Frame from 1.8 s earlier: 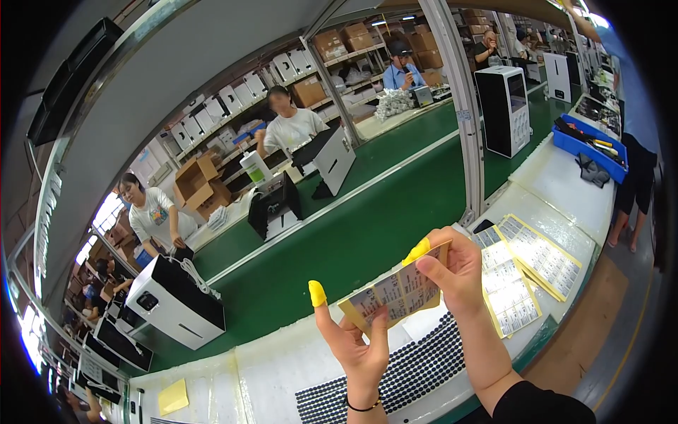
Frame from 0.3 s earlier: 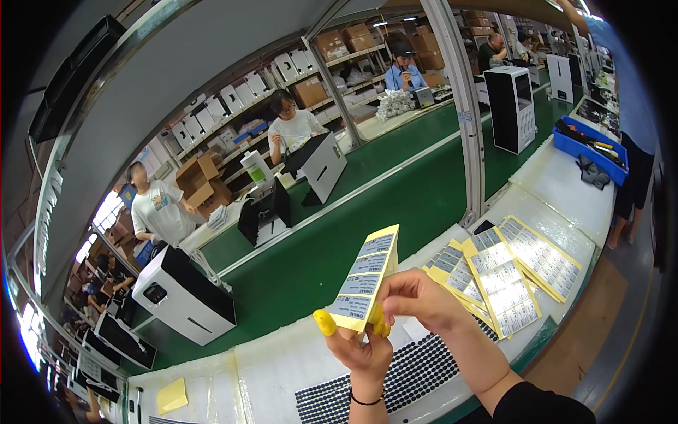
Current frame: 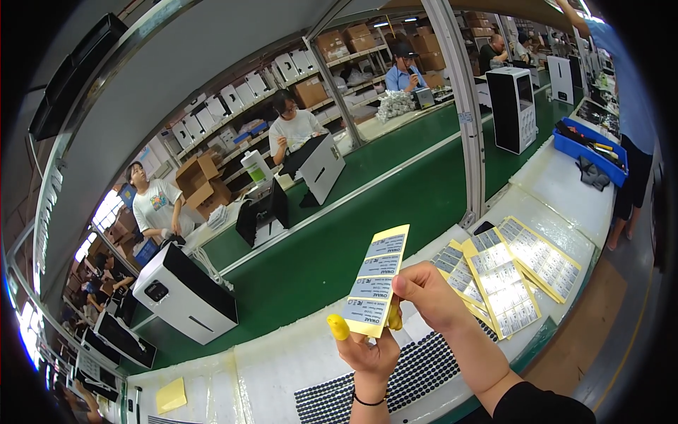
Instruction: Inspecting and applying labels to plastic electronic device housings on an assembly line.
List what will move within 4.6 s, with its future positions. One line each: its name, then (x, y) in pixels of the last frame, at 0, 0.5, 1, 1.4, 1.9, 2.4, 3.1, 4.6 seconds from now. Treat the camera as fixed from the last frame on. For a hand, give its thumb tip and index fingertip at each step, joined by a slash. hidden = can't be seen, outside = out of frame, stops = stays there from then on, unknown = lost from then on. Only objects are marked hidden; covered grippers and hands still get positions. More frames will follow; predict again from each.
folded yellow label sheet: (378, 280) (377, 280) (366, 280) (379, 280) (374, 280) (368, 280) (377, 283) (447, 268)
left hand: (376, 319)/(325, 316) (377, 318)/(303, 302) (362, 311)/(294, 296) (371, 316)/(325, 304) (371, 316)/(313, 299) (362, 310)/(304, 294) (372, 317)/(318, 300) (477, 262)/(454, 243)
right hand: (391, 280)/(380, 303) (388, 280)/(378, 300) (382, 290)/(375, 301) (407, 264)/(400, 277) (397, 263)/(393, 274) (397, 269)/(396, 278) (405, 253)/(403, 266) (560, 225)/(558, 210)

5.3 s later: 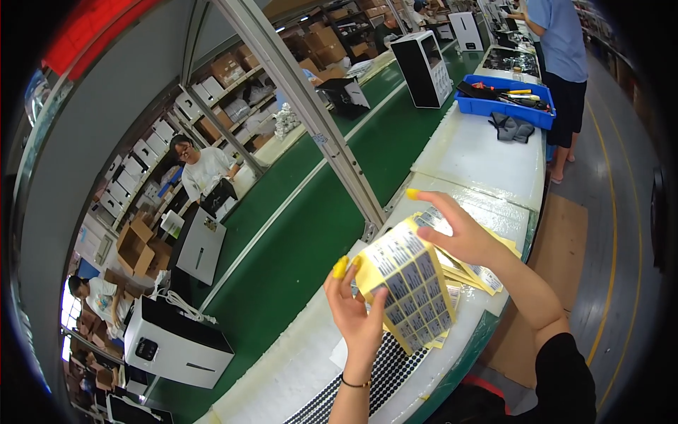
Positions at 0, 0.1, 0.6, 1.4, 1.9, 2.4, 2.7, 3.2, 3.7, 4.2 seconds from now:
large yellow label sheet: (408, 284) (406, 297) (389, 340) (384, 352) (409, 336) (370, 335) stops
silver product label: hidden hidden hidden hidden hidden (376, 280) (341, 283) (255, 258) hidden hidden
white and black device housing: (178, 341) (178, 341) (178, 341) (178, 341) (178, 341) (178, 341) (178, 341) (202, 316) (200, 303) (284, 320)
left hand: (388, 291)/(340, 265) (390, 309)/(342, 284) (371, 339)/(347, 314) (360, 343)/(351, 320) (359, 300)/(372, 284) (346, 281)/(331, 270) (215, 317)/(201, 315) (136, 324)/(140, 331) (149, 334)/(140, 331) (194, 355)/(197, 340)
right hand: (422, 230)/(419, 203) (399, 248)/(392, 222) (364, 333)/(365, 320) (362, 343)/(353, 321) (386, 307)/(384, 296) (388, 270)/(389, 263) (352, 275)/(335, 259) (261, 259)/(262, 242) (222, 253)/(250, 254) (268, 278)/(271, 296)

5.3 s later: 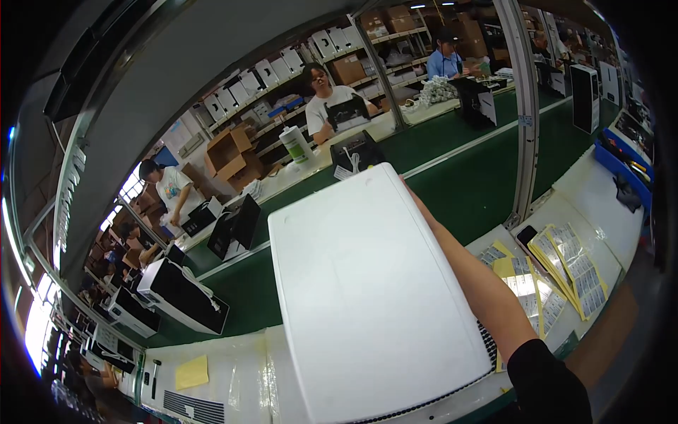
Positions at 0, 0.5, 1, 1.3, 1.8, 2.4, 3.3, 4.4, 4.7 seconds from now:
silver product label: hidden (339, 190) (405, 356) (399, 358) (397, 360) (398, 362) (322, 245) stops
white and black device housing: (371, 297) (399, 340) (381, 362) (381, 360) (378, 352) (379, 349) (380, 344) (349, 292) (349, 290)
left hand: (366, 373)/(294, 345) (387, 423)/(316, 395) outside/(305, 385) outside/(320, 391) outside/(321, 390) outside/(319, 387) outside/(311, 397) (307, 343)/(263, 298) (293, 313)/(259, 283)
right hand: (399, 174)/(370, 175) (386, 182)/(368, 161) (396, 367)/(340, 311) (379, 381)/(323, 338) (370, 378)/(317, 346) (372, 378)/(327, 352) (348, 303)/(316, 238) (403, 331)/(408, 248) (440, 289)/(432, 274)

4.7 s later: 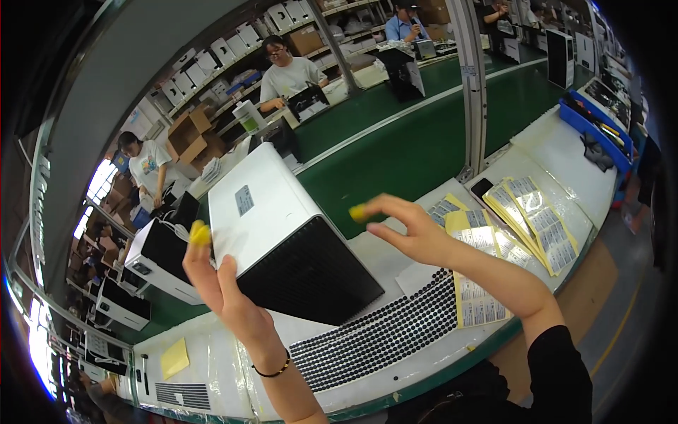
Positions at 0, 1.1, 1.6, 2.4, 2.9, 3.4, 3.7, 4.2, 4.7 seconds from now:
small black rubber foot: hidden hidden hidden (299, 201) (294, 214) (301, 214) stops
small black rubber foot: hidden hidden hidden hidden hidden hidden (237, 259) (242, 262) (241, 272)
left hand: (228, 261)/(199, 238) (435, 281)/(432, 262) (422, 284)/(416, 264) (416, 298)/(413, 281) (416, 307)/(410, 293) (298, 320)/(277, 316) (232, 269)/(207, 251) (236, 263)/(217, 240) (238, 286)/(230, 275)
right hand: (376, 235)/(366, 221) (451, 274)/(446, 270) (446, 271)/(444, 265) (312, 209)/(309, 193) (306, 218)/(299, 203) (324, 211)/(318, 205) (322, 210)/(319, 207) (327, 215)/(321, 212) (280, 160)/(282, 150)

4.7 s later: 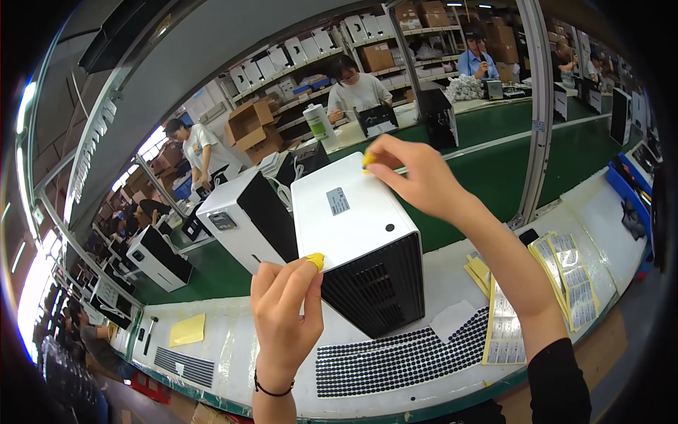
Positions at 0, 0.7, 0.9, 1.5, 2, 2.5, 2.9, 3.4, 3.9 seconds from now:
white and black device housing: (358, 246) (358, 246) (358, 246) (357, 247) (359, 247) (355, 241) (394, 198) (444, 153) (483, 155)
white and black device housing: (248, 220) (248, 220) (248, 220) (248, 220) (248, 220) (248, 220) (248, 220) (248, 220) (301, 204)
small black rubber foot: (364, 167) (347, 162) (345, 163) hidden hidden (352, 159) hidden hidden hidden
small black rubber foot: hidden (274, 261) (274, 249) (302, 179) (305, 182) (303, 185) hidden hidden hidden
left hand: (314, 281)/(314, 268) (274, 268)/(252, 255) (273, 252)/(248, 239) (296, 181)/(279, 171) (293, 196)/(293, 184) (298, 215)/(289, 196) (332, 279)/(321, 264) (279, 276)/(274, 269) (268, 177)/(240, 202)
right hand: (376, 174)/(377, 165) (357, 161)/(359, 157) (360, 163)/(362, 158) (348, 160)/(342, 160) (349, 160)/(345, 159) (397, 259)/(410, 192) (404, 148)/(417, 125) (433, 135)/(459, 119) (439, 170)/(452, 154)

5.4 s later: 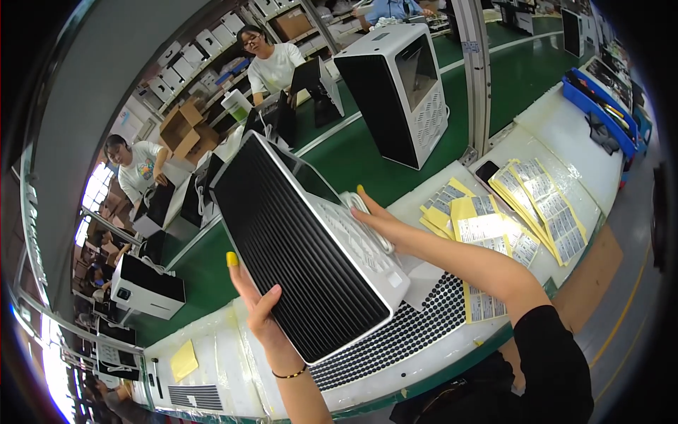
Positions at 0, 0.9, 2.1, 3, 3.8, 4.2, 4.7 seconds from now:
white and black device housing: (307, 249) (280, 292) stops
small black rubber foot: hidden hidden hidden hidden (266, 337) (269, 347) (284, 335)
left hand: (272, 285)/(239, 256) (379, 382)/(371, 395) (425, 303)/(421, 287) (427, 308)/(433, 286) (428, 311)/(435, 290) (427, 306)/(435, 292) (422, 364)/(429, 358)
right hand: (352, 211)/(358, 196) (371, 209)/(365, 190) (446, 279)/(444, 275) (443, 269)/(441, 263) (278, 349)/(276, 320) (290, 345)/(275, 338) (310, 336)/(310, 341)

